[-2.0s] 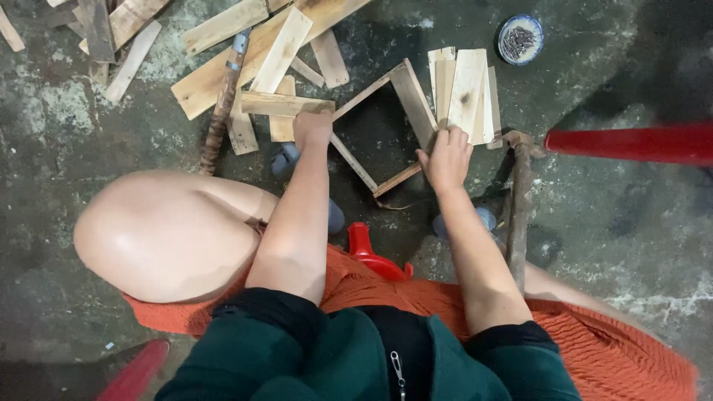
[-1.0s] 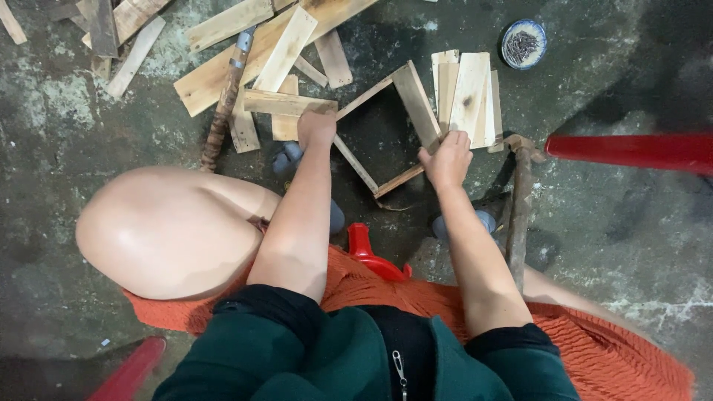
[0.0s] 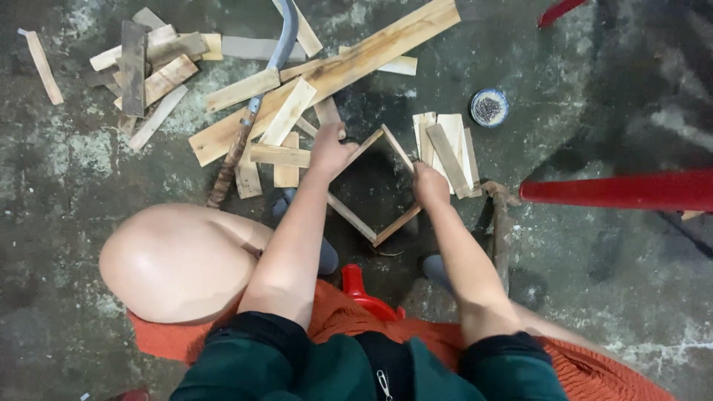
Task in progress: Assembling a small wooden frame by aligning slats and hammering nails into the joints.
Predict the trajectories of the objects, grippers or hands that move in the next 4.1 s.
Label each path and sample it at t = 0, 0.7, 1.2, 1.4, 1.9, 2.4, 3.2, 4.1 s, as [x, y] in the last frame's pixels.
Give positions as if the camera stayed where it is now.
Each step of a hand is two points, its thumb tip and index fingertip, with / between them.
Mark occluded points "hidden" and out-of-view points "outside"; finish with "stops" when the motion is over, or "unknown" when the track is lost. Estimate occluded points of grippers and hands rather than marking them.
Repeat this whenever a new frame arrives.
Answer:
square wooden frame: [374, 185] [421, 195] [415, 215] [403, 211] [404, 214] [432, 214] [372, 193] [409, 183]
left hand: [353, 140]/[345, 128] [445, 209]/[434, 176] [414, 233]/[411, 208] [413, 227]/[411, 204] [403, 232]/[407, 204] [396, 199]/[412, 183] [396, 214]/[421, 168] [371, 173]/[358, 156]
right hand: [416, 176]/[413, 168] [462, 192]/[462, 163] [446, 215]/[448, 190] [435, 215]/[443, 189] [424, 221]/[433, 195] [402, 214]/[429, 179] [416, 220]/[427, 182] [466, 192]/[477, 173]

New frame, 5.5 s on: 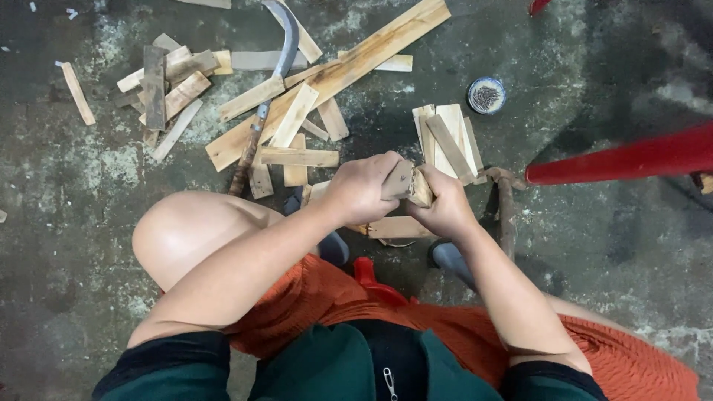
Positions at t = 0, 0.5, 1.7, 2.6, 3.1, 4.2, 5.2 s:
square wooden frame: [392, 200] [388, 204] [376, 174] [384, 171] [383, 169] stops
narrow gray-brown slat: [449, 147] [449, 147] [449, 147] [441, 125] [410, 141] [367, 138] [375, 195]
left hand: [394, 201]/[399, 169] [395, 200]/[398, 171] [335, 161]/[331, 161] [341, 152]/[338, 157] [343, 158]/[342, 168] [339, 151]/[335, 149] [350, 198]/[342, 199]
right hand: [405, 202]/[407, 180] [404, 197]/[414, 177] [415, 185]/[416, 175] [450, 170]/[467, 152] [426, 186]/[436, 166] [402, 156]/[394, 140] [407, 209]/[398, 190]

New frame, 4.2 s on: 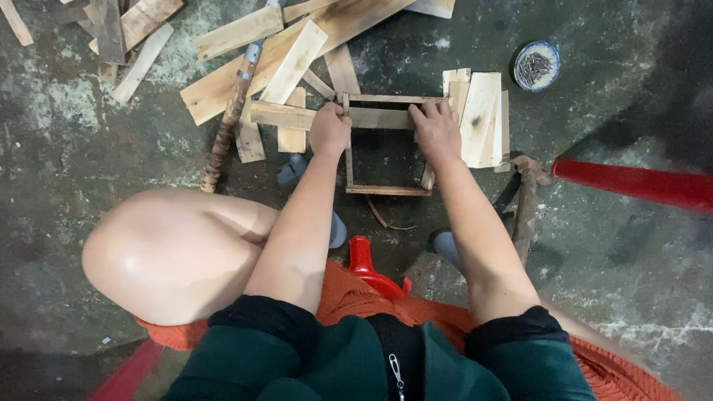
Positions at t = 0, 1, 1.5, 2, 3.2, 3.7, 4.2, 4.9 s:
square wooden frame: [391, 145] [396, 143] [394, 141] [388, 136] [408, 130] stops
narrow gray-brown slat: [384, 118] [382, 184] [391, 183] [388, 179] [407, 171] stops
wide pale slat with dark knot: [480, 118] [480, 118] [480, 118] [480, 118] [498, 116] [469, 94] [401, 101] [398, 98]
left hand: [346, 117]/[341, 112] [353, 176]/[343, 175] [359, 180]/[344, 177] [349, 177]/[339, 167] [366, 169]/[359, 178] [366, 146]/[352, 159] [366, 108]/[361, 104] [364, 113]/[358, 90]
right hand: [418, 129]/[412, 109] [415, 195]/[409, 173] [438, 186]/[438, 181] [434, 176]/[435, 172] [456, 145]/[487, 143] [473, 147]/[501, 112] [447, 107]/[435, 90] [427, 135]/[423, 117]

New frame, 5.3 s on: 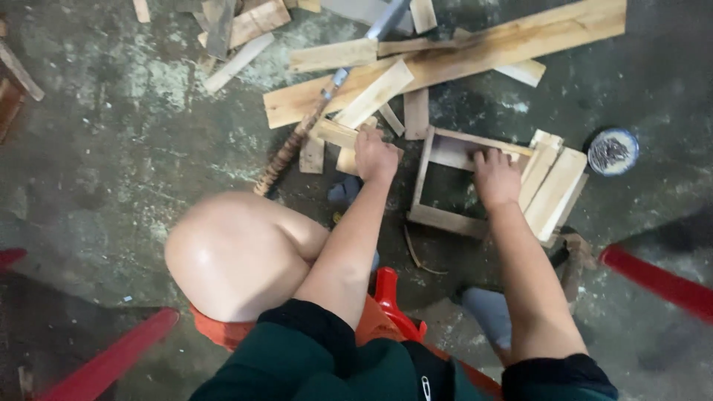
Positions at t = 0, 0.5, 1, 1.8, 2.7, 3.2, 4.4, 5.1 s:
pale wooden slat: [333, 55] [333, 55] [341, 53] [479, 181] [480, 164] [515, 177] [551, 168] [551, 168]
tan wooden slat: [340, 135] [340, 135] [340, 135] [340, 135] [340, 135] [366, 142] [570, 208] [572, 201]
sickle with wooden handle: [330, 89] [330, 89] [330, 89] [330, 89] [330, 89] [330, 89] [329, 86] [288, 86]
left hand: [387, 146]/[381, 136] [310, 9]/[317, 15] [317, 57]/[324, 42] [434, 178]/[468, 151] [423, 171]/[426, 143] [341, 139]/[343, 127] [302, 126]/[299, 112] [275, 152]/[271, 144]
right hand: [479, 163]/[479, 156] [480, 159]/[480, 157] [473, 176]/[489, 156] [526, 186]/[524, 179] [518, 169]/[529, 159] [550, 203]/[562, 199] [569, 211]/[590, 220] [522, 224]/[530, 221]

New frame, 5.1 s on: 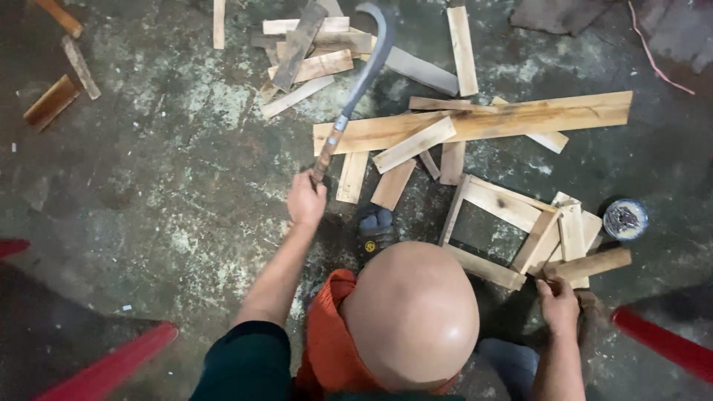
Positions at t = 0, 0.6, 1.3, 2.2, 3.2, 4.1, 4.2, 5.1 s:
square wooden frame: [498, 232] [498, 232] [498, 232] [498, 232] [488, 240] [539, 266] [524, 263] [527, 288]
smooth gray slat: [421, 70] [421, 70] [419, 74] [527, 211] [596, 223] outside stops
left hand: [319, 184]/[314, 175] [329, 195]/[322, 183] [424, 79]/[430, 64] [488, 222]/[515, 187] [460, 207]/[454, 197] [539, 290]/[590, 271] [527, 290]/[574, 269] [528, 302]/[549, 293]
right hand: [541, 281]/[547, 280] [542, 240]/[547, 239] [524, 255]/[522, 250] [543, 239]/[546, 238] [551, 252]/[573, 250] [618, 321]/[657, 306] [622, 323]/[652, 307] [594, 349]/[625, 309]

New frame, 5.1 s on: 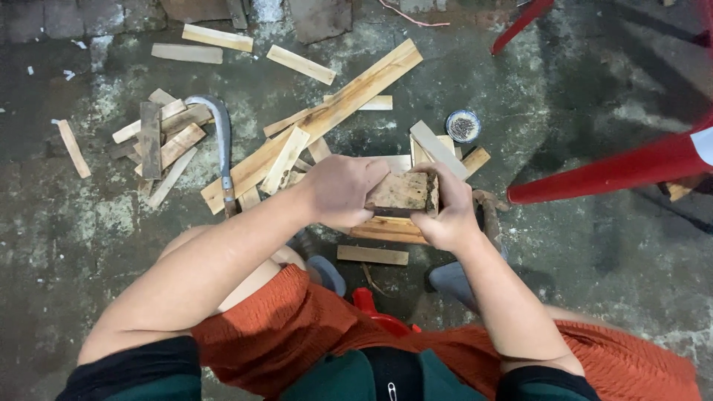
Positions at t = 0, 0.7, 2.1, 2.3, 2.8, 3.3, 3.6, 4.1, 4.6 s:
square wooden frame: [384, 203] [373, 173] [375, 94] [394, 99] [403, 106] [407, 108] [410, 112] [389, 173] [396, 187]
claw hammer with wooden handle: [491, 223] [491, 223] [475, 236] [429, 235] [418, 215] [426, 211] [428, 230] [445, 229] [478, 245]
left hand: [366, 206]/[371, 190] [371, 158]/[364, 147] [346, 107]/[337, 111] [358, 107]/[348, 120] [367, 116]/[356, 126] [370, 112]/[357, 121] [370, 119]/[360, 129] [375, 151]/[356, 146] [345, 171]/[344, 179]
right hand: [419, 207]/[409, 167] [426, 167]/[424, 159] [460, 225]/[459, 214] [413, 226]/[417, 202] [397, 212]/[416, 207] [409, 202]/[428, 195] [405, 214]/[425, 203] [426, 213]/[439, 215] [463, 222]/[471, 225]

